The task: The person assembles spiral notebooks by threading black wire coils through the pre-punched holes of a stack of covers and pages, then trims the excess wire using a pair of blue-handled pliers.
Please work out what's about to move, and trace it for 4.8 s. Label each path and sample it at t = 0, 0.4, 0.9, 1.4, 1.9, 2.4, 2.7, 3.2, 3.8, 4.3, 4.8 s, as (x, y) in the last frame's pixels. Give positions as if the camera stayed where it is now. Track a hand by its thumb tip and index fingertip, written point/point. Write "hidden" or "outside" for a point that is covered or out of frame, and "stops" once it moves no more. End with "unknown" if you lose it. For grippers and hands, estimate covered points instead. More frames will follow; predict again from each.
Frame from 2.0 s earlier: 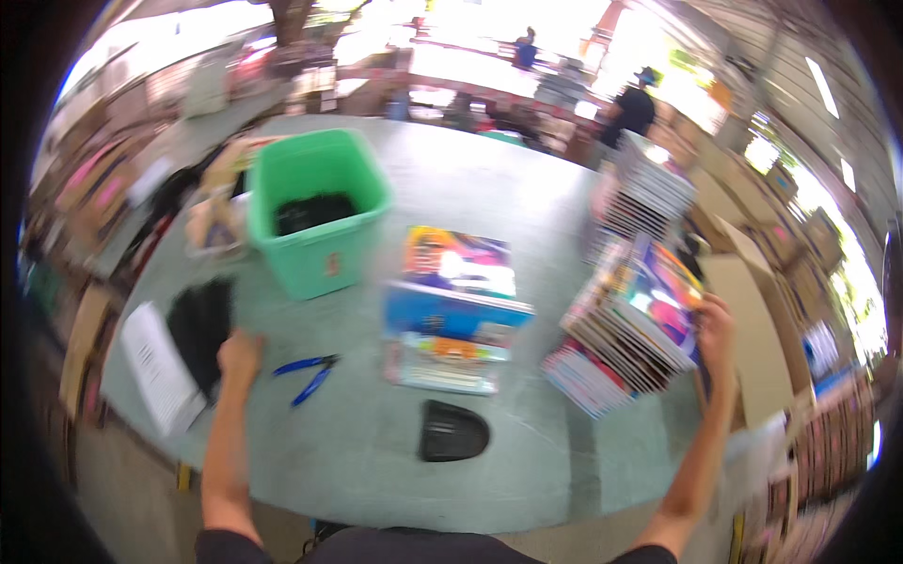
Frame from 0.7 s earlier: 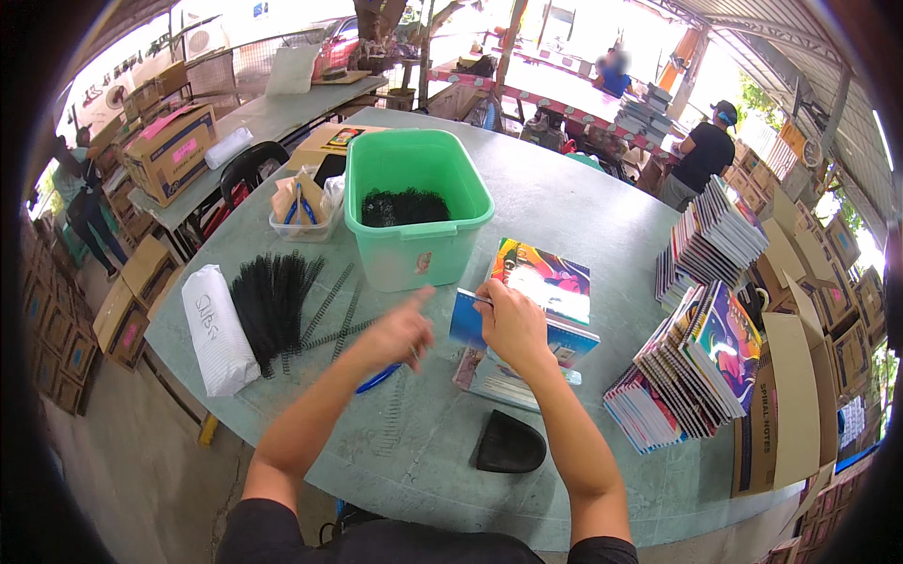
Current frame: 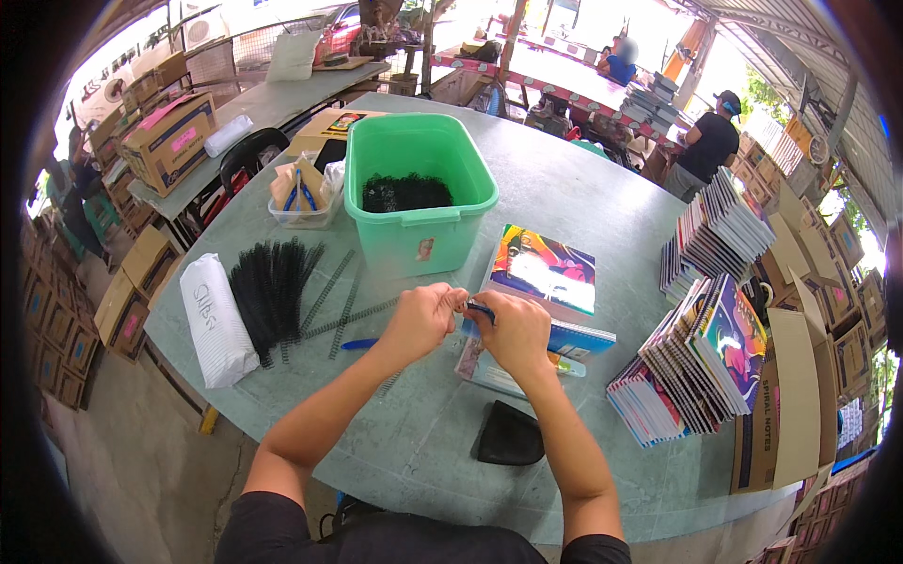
black rubber pad: (509, 436) (509, 436) (509, 436) (450, 312) (461, 343) (483, 328) (489, 348) (511, 324) (529, 335) (535, 377) (495, 432)
blue-backed colorful notebook: (542, 330) (536, 322) (533, 321) (522, 324) (515, 323) (522, 333) (524, 329) (520, 329) (512, 330) (503, 322) (501, 326)
black wire coil: (415, 352) (407, 294) (449, 283) (437, 285) (449, 288) (450, 291) (498, 302) hidden hidden (500, 306) (464, 300)
left hand: (465, 294)/(457, 303) (450, 296)/(440, 292) (503, 405)/(503, 390) (443, 302)/(450, 274) (445, 324)/(460, 300) (463, 324)/(477, 299) (475, 338)/(496, 319) (497, 321)/(513, 299) (511, 298)/(521, 273) (519, 356)/(532, 335) (534, 350)/(536, 335)
right hand: (471, 313)/(479, 303) (475, 299)/(481, 285) (483, 298)/(485, 282) (527, 312)/(533, 308) (519, 321)/(525, 313) (529, 330)/(524, 316) (564, 341)/(567, 327) (566, 338)/(565, 327) (564, 337)/(563, 328) (566, 341)/(565, 330) (546, 347)/(548, 323)

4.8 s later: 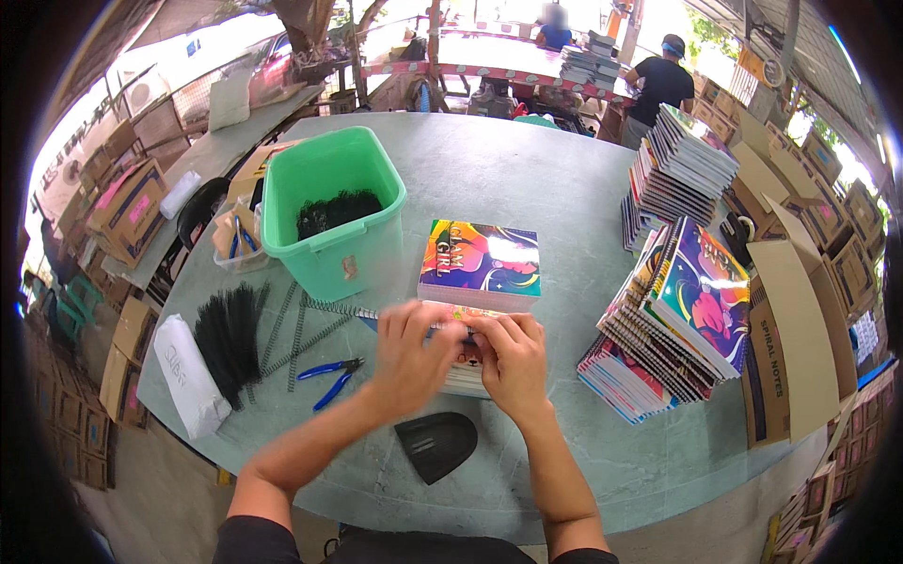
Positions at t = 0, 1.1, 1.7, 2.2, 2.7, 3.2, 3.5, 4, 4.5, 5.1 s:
black rubber pad: (437, 444) (459, 411) (438, 337) (437, 439) (437, 439) (437, 439) (453, 419) (445, 389) (475, 380) (469, 453)
black wire coil: (378, 314) (419, 309) (392, 316) (369, 322) (377, 314) (424, 308) (433, 302) (425, 304) (429, 302) (426, 317)
left hand: (464, 350)/(460, 335) (448, 400)/(458, 369) (431, 335)/(435, 310) (446, 333)/(446, 313) (465, 325)/(461, 317) (453, 400)/(457, 381) (455, 394)/(462, 376) (452, 340)/(463, 324) (476, 335)/(487, 320) (483, 355)/(484, 336)
right hand: (481, 343)/(474, 319) (477, 323)/(481, 316) (506, 332)/(505, 323) (477, 340)/(476, 314) (482, 333)/(480, 315) (475, 323)/(481, 315) (485, 319)/(491, 308) (497, 318)/(492, 310) (528, 311)/(503, 294) (503, 330)/(501, 309)

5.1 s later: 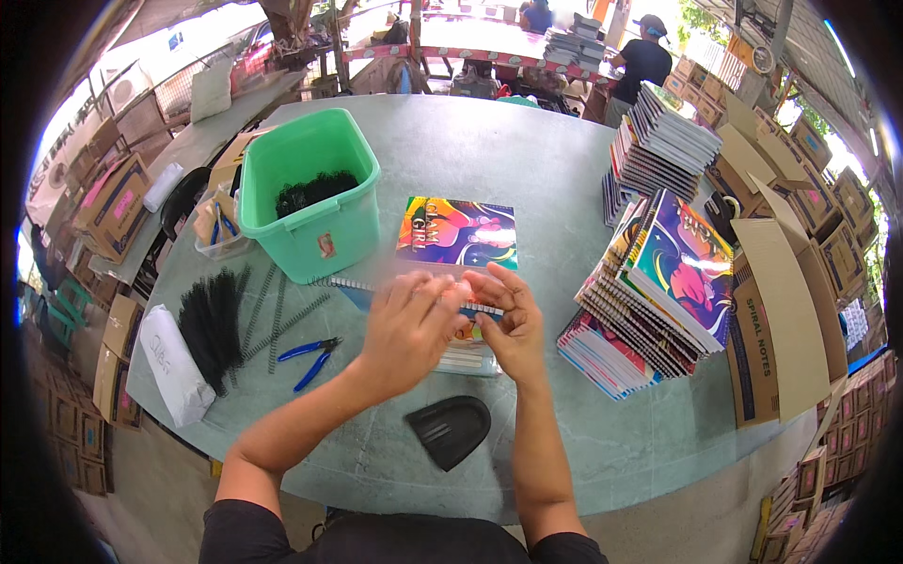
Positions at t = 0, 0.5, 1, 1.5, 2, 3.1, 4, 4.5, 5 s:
blue-handled pliers: (313, 357) (313, 357) (313, 357) (313, 357) (313, 357) (316, 326) (320, 338) (355, 395) (347, 405)
blue-backed colorful notebook: (423, 300) (425, 305) (426, 308) (419, 301) (410, 300) (380, 312) (405, 311) (393, 290) (437, 294)
black wire coil: (398, 290) (402, 296) (405, 299) (406, 289) (404, 285) (366, 296) (392, 296) (385, 258) (438, 268)
left hand: (457, 328)/(457, 309) (469, 308)/(455, 294) (458, 304)/(452, 296) (469, 305)/(463, 290) (492, 316)/(496, 297) (340, 322)/(353, 313) (336, 312)/(366, 328) (368, 391)/(362, 367) (350, 306)/(354, 285)
right hand: (476, 302)/(474, 281) (478, 312)/(481, 300) (485, 310)/(490, 293) (487, 307)/(490, 293) (494, 309)/(497, 301) (355, 280)/(332, 266) (359, 286)/(370, 279) (442, 283)/(448, 260) (477, 295)/(481, 277)

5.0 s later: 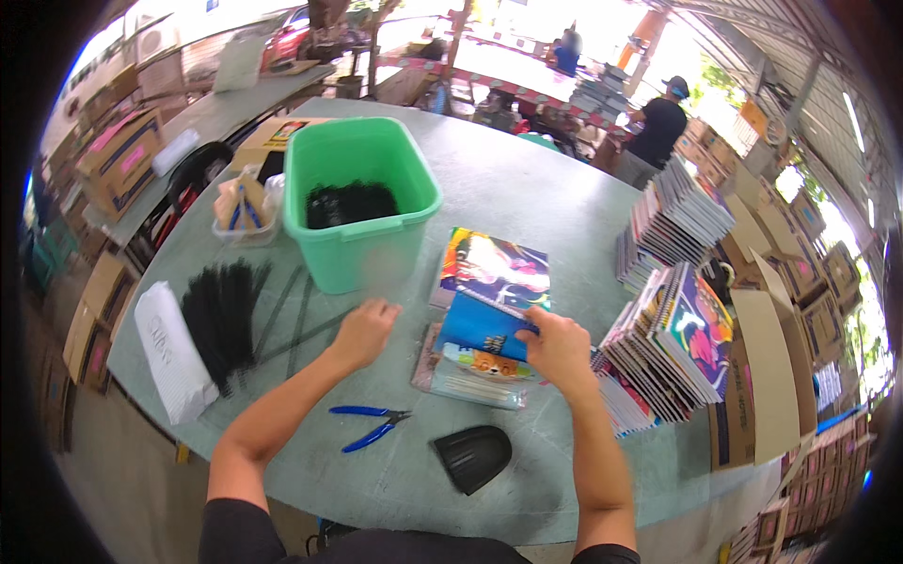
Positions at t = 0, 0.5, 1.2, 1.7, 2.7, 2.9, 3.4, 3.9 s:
blue-backed colorful notebook: (492, 330) (753, 224) (699, 312) stops
black wire coil: (502, 307) (801, 236) (668, 292) (666, 305) stops
blue-backed colorful notebook: hidden hidden hidden hidden (500, 249) (502, 202) (490, 335) (490, 335)
bunch of unbound notebooks: hidden hidden hidden (485, 265) (499, 249) (502, 202) (498, 320) (498, 320)
left hand: (377, 323)/(384, 304) (367, 264)/(374, 239) (418, 350)/(429, 332) (397, 359)/(404, 351) (407, 351)/(406, 337) (424, 290)/(424, 275) (406, 337)/(399, 308) (282, 373)/(269, 365)
right hand: (516, 333)/(521, 317) (765, 243)/(772, 224) (672, 284)/(684, 277) (452, 299)/(437, 276) (493, 258)/(482, 227) (569, 222)/(574, 184) (557, 365)/(559, 346) (520, 309)/(534, 291)

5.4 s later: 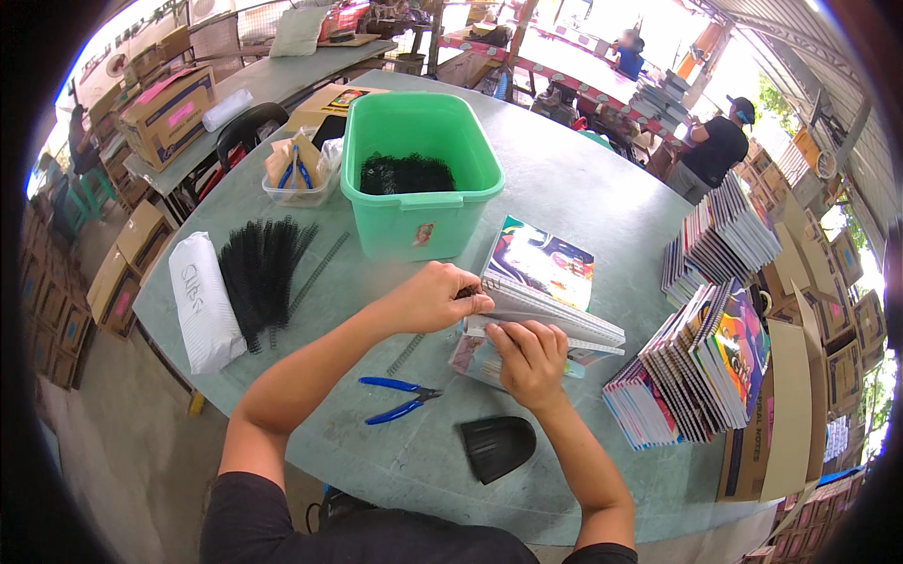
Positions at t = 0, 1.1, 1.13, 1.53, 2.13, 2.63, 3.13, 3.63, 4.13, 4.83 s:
black rubber pad: (497, 446) (497, 446) (497, 446) (497, 446) (497, 446) (502, 457) (450, 293) (471, 315) (484, 350) (512, 339)
blue-backed colorful notebook: (529, 340) (541, 332) (541, 333) (538, 332) (537, 332) (527, 331) (535, 329) (526, 330) (540, 329) (539, 324)
black wire coil: hidden hidden hidden (406, 295) (393, 289) (398, 304) (416, 291) (431, 281) (445, 271) (451, 278)
left hand: (490, 307)/(474, 305) (475, 306)/(465, 307) (476, 303)/(464, 308) (445, 299)/(432, 291) (458, 300)/(451, 282) (511, 448)/(524, 422) (445, 305)/(456, 283) (456, 304)/(466, 283) (485, 320)/(505, 296) (504, 322)/(521, 304)
right hand: (505, 344)/(492, 324) (487, 310)/(487, 295) (488, 312)/(487, 296) (487, 314)/(489, 297) (471, 310)/(487, 304) (471, 305)/(469, 293) (530, 322)/(535, 318) (526, 325)/(529, 319) (564, 338)/(571, 331) (569, 338)/(572, 334)

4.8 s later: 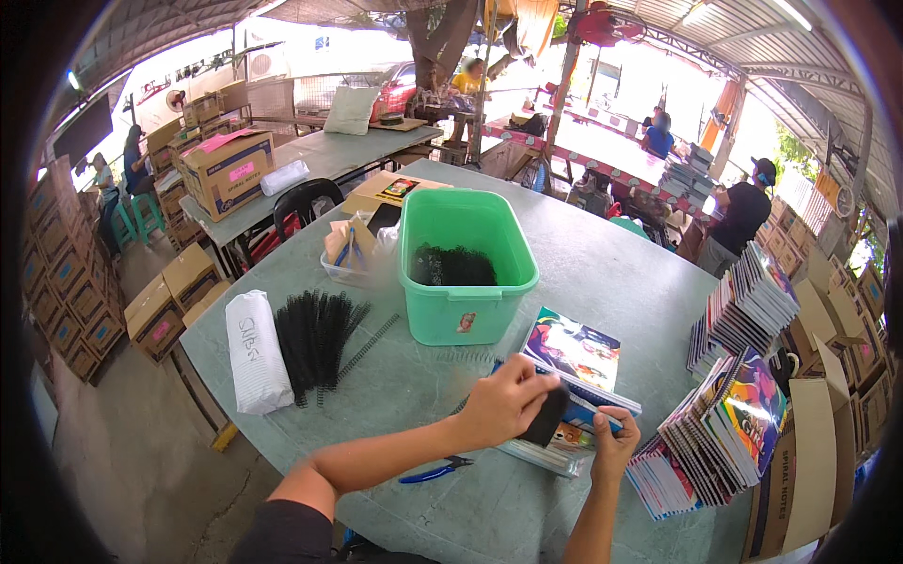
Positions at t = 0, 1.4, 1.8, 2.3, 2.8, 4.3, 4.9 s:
black rubber pad: (542, 412) (506, 494) (506, 494) (506, 502) (534, 442) (579, 424) (524, 511)
blue-backed colorful notebook: (571, 406) (564, 413) (560, 413) (543, 398) (558, 406) (555, 399) (541, 410)
black wire coil: (494, 361) (500, 379) (489, 388) (504, 370) (515, 378) (541, 375) (525, 393)
left hand: (537, 399)/(553, 384) (554, 416)/(561, 402) (549, 416)/(544, 403) (511, 495)/(531, 473) (524, 424)/(542, 402) (562, 410)/(579, 395) (543, 485)/(554, 474)
right hand: (595, 416)/(599, 413) (568, 419)/(577, 400) (566, 420)/(572, 406) (570, 406)/(578, 397) (559, 407)/(573, 401) (614, 414)/(586, 411) (589, 414)/(573, 412)

